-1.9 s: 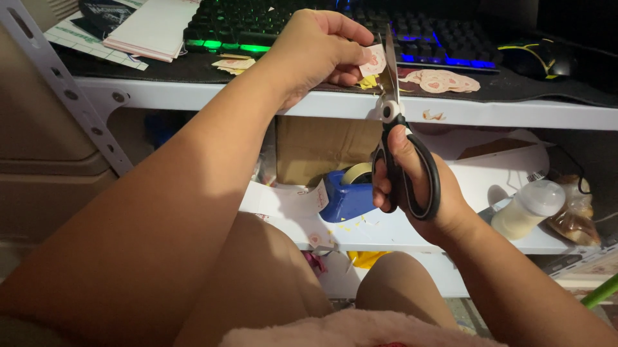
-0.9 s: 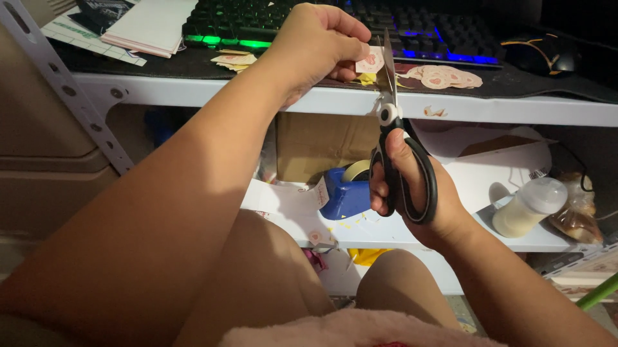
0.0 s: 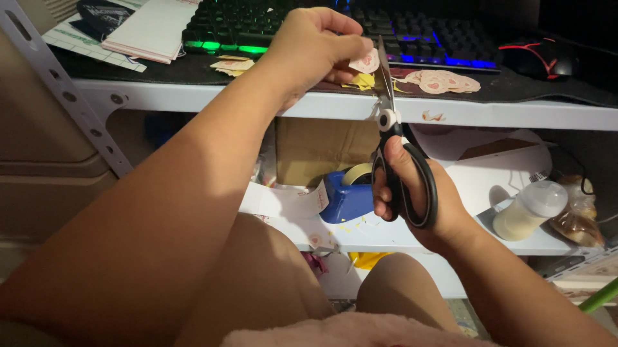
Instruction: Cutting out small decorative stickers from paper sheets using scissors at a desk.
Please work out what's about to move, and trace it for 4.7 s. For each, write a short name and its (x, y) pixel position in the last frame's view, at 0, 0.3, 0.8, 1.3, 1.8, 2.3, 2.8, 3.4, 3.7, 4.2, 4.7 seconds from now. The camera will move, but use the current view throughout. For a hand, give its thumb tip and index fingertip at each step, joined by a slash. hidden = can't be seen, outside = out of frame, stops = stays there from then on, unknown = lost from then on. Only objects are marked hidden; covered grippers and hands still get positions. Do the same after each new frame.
left hand: (373, 45)/(361, 37) (371, 61)/(363, 41) (365, 54)/(360, 37) (362, 45)/(354, 31) (354, 43)/(355, 35) (358, 45)/(361, 42) (372, 51)/(363, 39) (367, 47)/(363, 41) (367, 49)/(363, 40) (359, 44)/(357, 38) (357, 41)/(354, 34)
right hand: (393, 137)/(385, 193) (398, 137)/(382, 183) (395, 138)/(387, 185) (397, 137)/(392, 181) (397, 137)/(392, 185) stops

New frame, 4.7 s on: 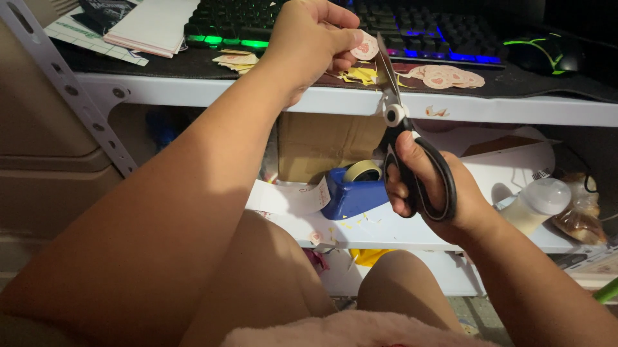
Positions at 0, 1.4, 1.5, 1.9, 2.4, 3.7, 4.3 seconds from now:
left hand: (359, 35)/(357, 27) (370, 43)/(362, 33) (369, 42)/(362, 33) (369, 40)/(365, 35) (365, 39)/(367, 34) (360, 37)/(362, 32) (359, 34)/(361, 28)

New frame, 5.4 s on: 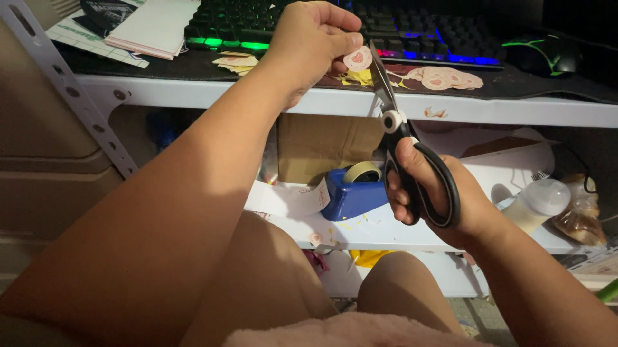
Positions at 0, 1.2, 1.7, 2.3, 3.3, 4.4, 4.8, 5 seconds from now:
black-handled scissors: (396, 131) (404, 132) (408, 137) (413, 146) (441, 135) (430, 145) stops
pink heart sticker: (357, 58) (354, 61) (351, 62) (435, 51) hidden hidden hidden hidden
left hand: (360, 38)/(360, 32) (364, 41)/(358, 30) (365, 42)/(360, 32) (451, 37)/(456, 26) (371, 84)/(366, 87) (370, 76)/(382, 82) (371, 78)/(379, 79) (380, 71)/(368, 75)
right hand: (402, 139)/(397, 188) (413, 139)/(412, 190) (411, 145)/(424, 194) (403, 165)/(419, 201) (437, 144)/(432, 192) (421, 158)/(423, 203) stops

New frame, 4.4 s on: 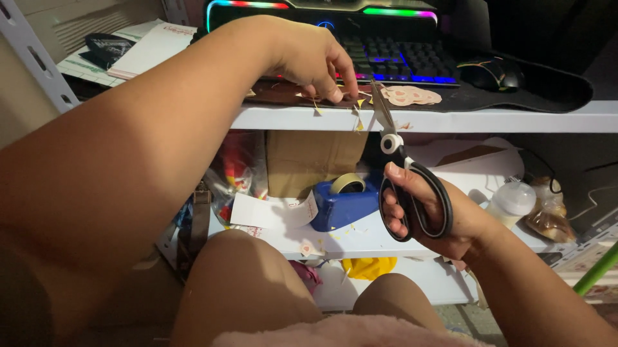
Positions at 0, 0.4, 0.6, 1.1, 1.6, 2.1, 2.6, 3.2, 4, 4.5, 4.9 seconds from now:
black-handled scissors: (395, 153) (394, 155) (394, 156) (389, 144) (382, 138) (378, 143) (370, 123) (367, 118) stops
pink heart sticker: hidden hidden (335, 91) (327, 72) (344, 53) (340, 57) (347, 66) stops
left hand: (339, 97)/(351, 101) (340, 98)/(349, 99) (348, 92)/(339, 95) (321, 65)/(332, 44) (338, 51)/(334, 54) (341, 55)/(328, 65) (345, 68)/(335, 67) (347, 69)/(336, 67) stops
right hand: (389, 165)/(393, 205) (388, 168)/(392, 208) (388, 168)/(392, 207) (384, 154)/(383, 196) (382, 144)/(370, 190) (380, 150)/(364, 190) (374, 129)/(355, 176) (369, 122)/(353, 170) stops

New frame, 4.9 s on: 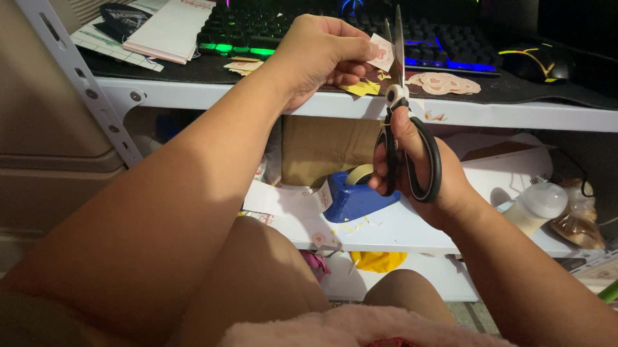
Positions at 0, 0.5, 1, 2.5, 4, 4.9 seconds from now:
black-handled scissors: (397, 105) (400, 105) (400, 106) (400, 116) (401, 125) (401, 130)
pink heart sticker: (380, 52) (381, 51) (380, 51) (372, 53) (362, 56) (355, 55)
left hand: (381, 54)/(369, 48) (380, 52)/(371, 46) (377, 48)/(370, 44) (369, 44)/(363, 32) (366, 43)/(357, 27) (365, 37)/(354, 26)
right hand: (402, 108)/(380, 158) (403, 109)/(382, 162) (405, 110)/(382, 163) (407, 118)/(394, 173) (406, 130)/(401, 180) (401, 142)/(407, 190)

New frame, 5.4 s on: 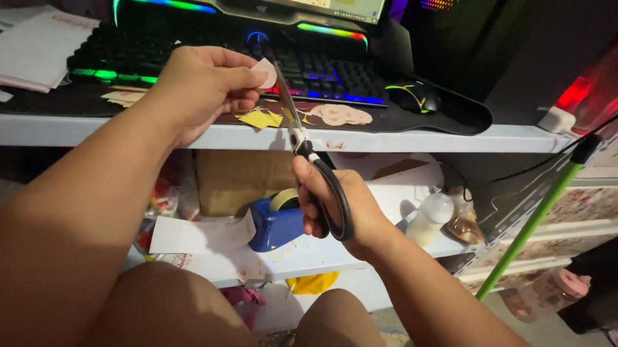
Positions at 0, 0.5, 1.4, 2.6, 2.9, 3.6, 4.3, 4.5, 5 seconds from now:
black-handled scissors: (303, 147) (292, 152) stops
left hand: (267, 75)/(258, 72) (259, 78)/(250, 74) (264, 78)/(261, 72) (262, 81)/(261, 75) (261, 79)/(259, 77) (256, 85)/(258, 69) stops
right hand: (293, 159)/(308, 206) (285, 163)/(291, 206) (285, 160)/(295, 218) (283, 157)/(293, 211) (285, 159)/(289, 206) (283, 159)/(280, 208) (287, 159)/(286, 204) stops

